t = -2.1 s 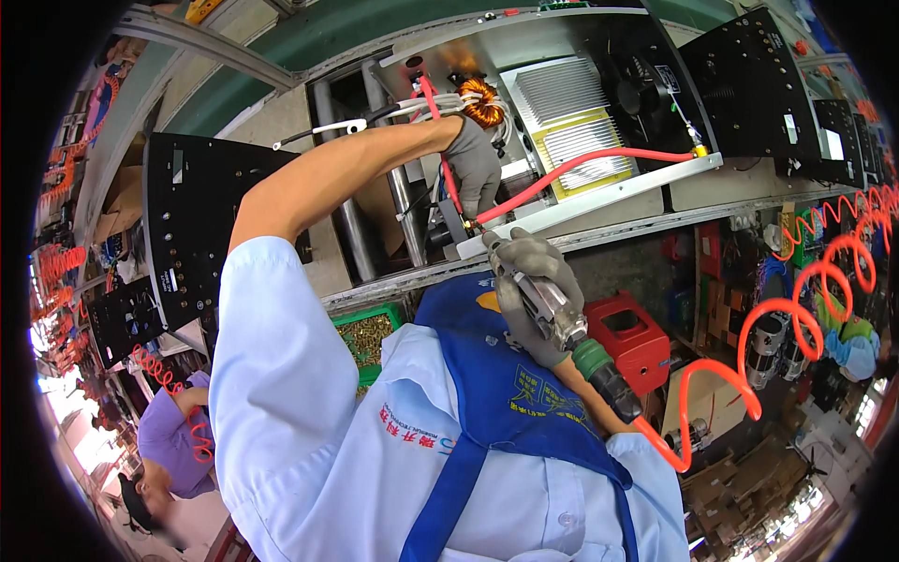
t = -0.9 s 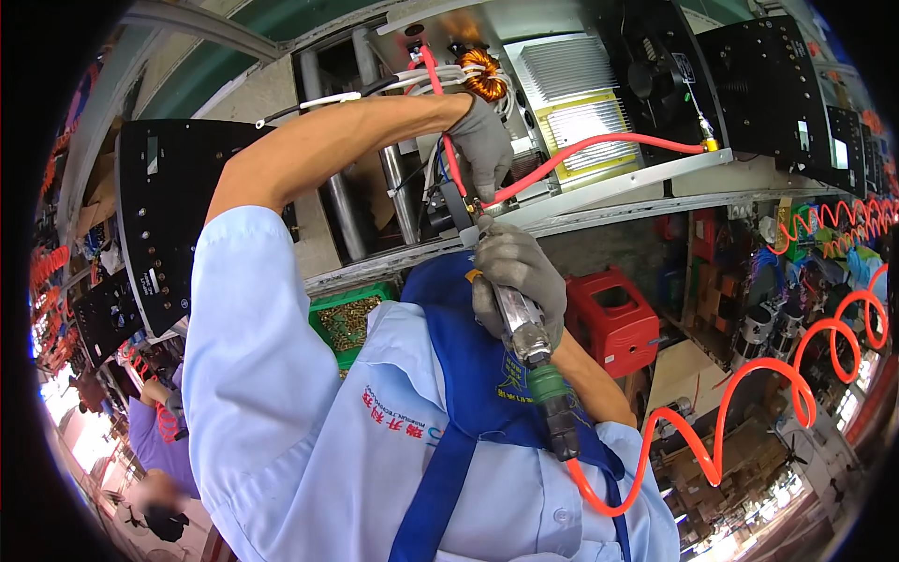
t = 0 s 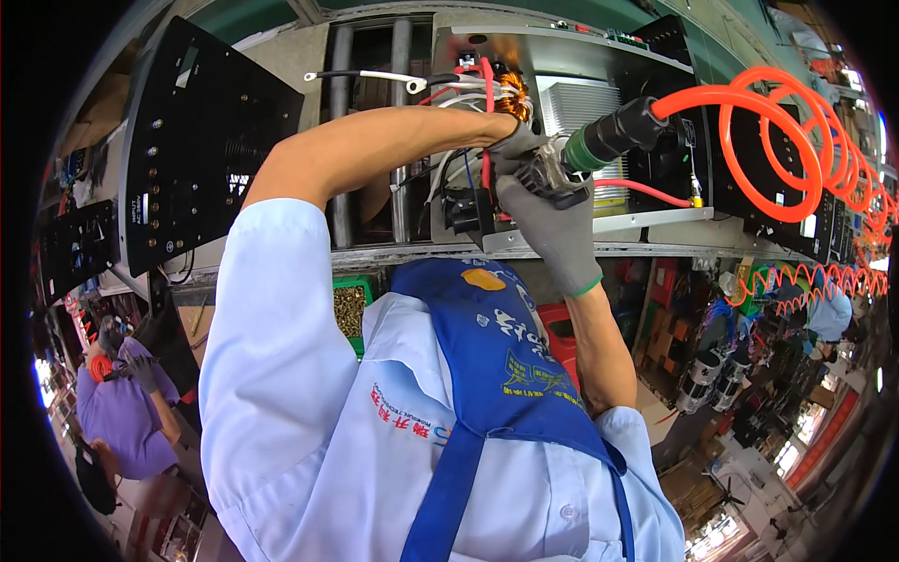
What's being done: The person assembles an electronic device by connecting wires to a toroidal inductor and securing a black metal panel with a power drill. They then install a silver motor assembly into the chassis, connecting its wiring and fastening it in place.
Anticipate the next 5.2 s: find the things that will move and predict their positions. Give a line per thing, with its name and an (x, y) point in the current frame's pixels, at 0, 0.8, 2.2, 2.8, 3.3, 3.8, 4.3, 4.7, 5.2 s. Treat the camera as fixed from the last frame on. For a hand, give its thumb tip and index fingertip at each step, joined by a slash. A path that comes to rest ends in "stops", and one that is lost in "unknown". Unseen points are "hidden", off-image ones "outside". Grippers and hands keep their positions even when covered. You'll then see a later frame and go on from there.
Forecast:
pneumatic screwdriver with orange coiled hose: (569, 155) (555, 121) (576, 111) (705, 301) (715, 278) (701, 263) (705, 268) stops
left hand: (508, 198)/(531, 194) (513, 206)/(529, 200) (523, 213)/(523, 198) (590, 209)/(555, 184) (593, 208)/(567, 192) (592, 210)/(553, 197) (610, 212)/(592, 181) (640, 221)/(620, 210) (652, 205)/(647, 175)
right hand: (501, 183)/(510, 155) (493, 150)/(501, 139) (501, 144)/(511, 125) (645, 275)/(648, 273) (686, 272)/(689, 274) (677, 260)/(679, 258) (616, 306)/(617, 301) (573, 319)/(569, 316) (563, 330)/(560, 328)

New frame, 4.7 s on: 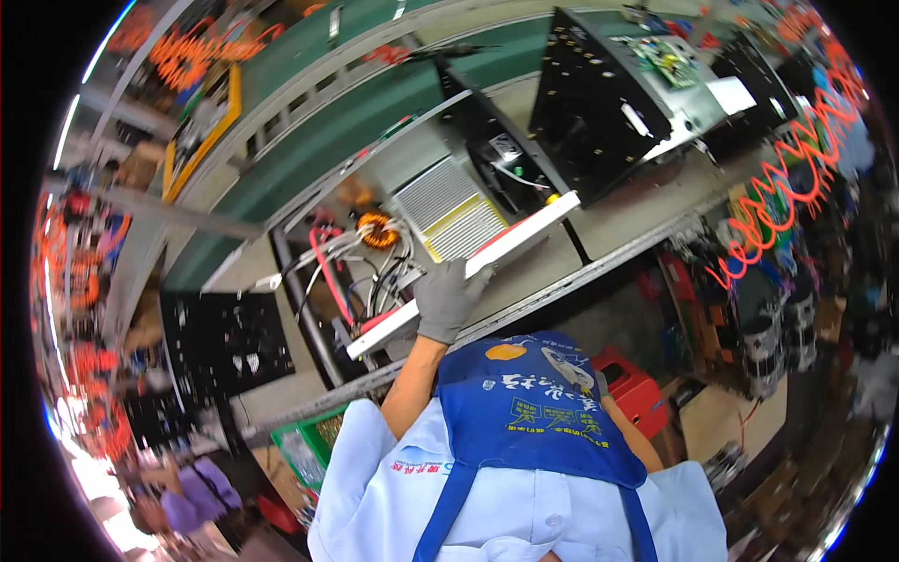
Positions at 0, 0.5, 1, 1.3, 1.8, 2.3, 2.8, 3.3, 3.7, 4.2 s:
silver motor assembly with red hose: (763, 354) (763, 354) (763, 354) (763, 354) (763, 354) (763, 354) (765, 345) (751, 347) (761, 349) (743, 349)
left hand: (490, 272)/(463, 276) (475, 255)/(454, 235) (655, 335)/(650, 324) (661, 336)/(656, 327) (698, 307)/(696, 298) (723, 305)/(720, 298) (756, 303)/(743, 302) (744, 304)/(734, 316) (760, 310)/(742, 321) (717, 301)/(714, 311)
right hand: (582, 369)/(581, 367) (578, 384)/(578, 383) (630, 392)/(624, 392) (639, 403)/(633, 401) (644, 386)/(641, 385) (725, 405)/(718, 401) (753, 389)/(750, 383) (756, 369)/(750, 363) (769, 368)/(763, 356) (770, 327)/(755, 318)

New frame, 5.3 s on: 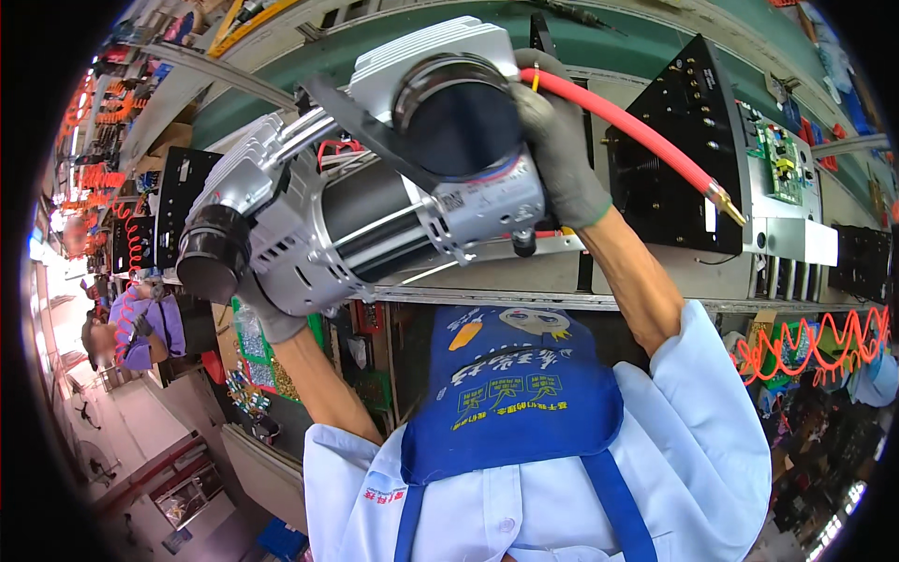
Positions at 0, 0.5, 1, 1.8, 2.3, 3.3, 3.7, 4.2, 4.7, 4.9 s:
silver motor assembly with red hose: (377, 197) (406, 174) (423, 192) (427, 203) (417, 201) (424, 194) (410, 206) (434, 187) (430, 190) (440, 191)
left hand: (223, 262)/(237, 227) (299, 175)/(324, 164) (348, 179)/(368, 178) (358, 164)/(392, 174) (359, 162)/(395, 172) (355, 164)/(367, 174) (461, 259)/(435, 233) (481, 261)/(451, 231) (473, 264)/(445, 235) (468, 260)/(441, 230)
right hand: (489, 93)/(504, 60) (479, 113)/(494, 107) (510, 140)/(506, 145) (516, 147)/(509, 165) (475, 190)/(512, 169) (415, 260)/(427, 239) (468, 197)/(475, 176) (494, 89)/(489, 97) (498, 115)/(496, 111) (515, 192)/(516, 187)

